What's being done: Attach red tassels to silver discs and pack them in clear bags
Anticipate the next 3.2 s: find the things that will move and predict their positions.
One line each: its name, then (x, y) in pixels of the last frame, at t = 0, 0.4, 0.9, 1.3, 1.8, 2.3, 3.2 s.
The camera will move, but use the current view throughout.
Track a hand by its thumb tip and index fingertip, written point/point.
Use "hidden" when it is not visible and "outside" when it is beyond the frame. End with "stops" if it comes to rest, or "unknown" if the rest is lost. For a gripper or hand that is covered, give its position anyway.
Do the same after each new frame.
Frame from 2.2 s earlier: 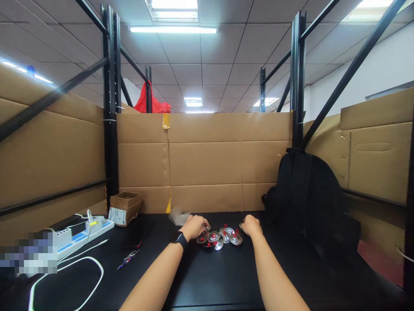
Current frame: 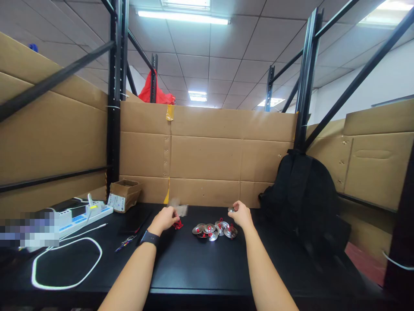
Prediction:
silver disc: (232, 210) (236, 221) (236, 220) (241, 215) (240, 218) (238, 222) hidden
silver disc: (197, 231) (197, 231) (200, 234) (198, 232) (199, 222) (211, 211) (238, 218)
red tassel: hidden hidden hidden (199, 231) (197, 219) (199, 217) (177, 225)
left hand: (178, 220)/(177, 219) (185, 217)/(183, 219) (199, 233)/(200, 233) (197, 232)/(200, 231) (197, 218)/(199, 221) (197, 214)/(196, 215) (204, 234)/(207, 235)
right hand: (231, 214)/(233, 208) (236, 225)/(236, 218) (236, 221)/(237, 218) (238, 221)/(239, 215) (212, 214)/(213, 205) (207, 218)/(207, 207) (237, 224)/(237, 217)

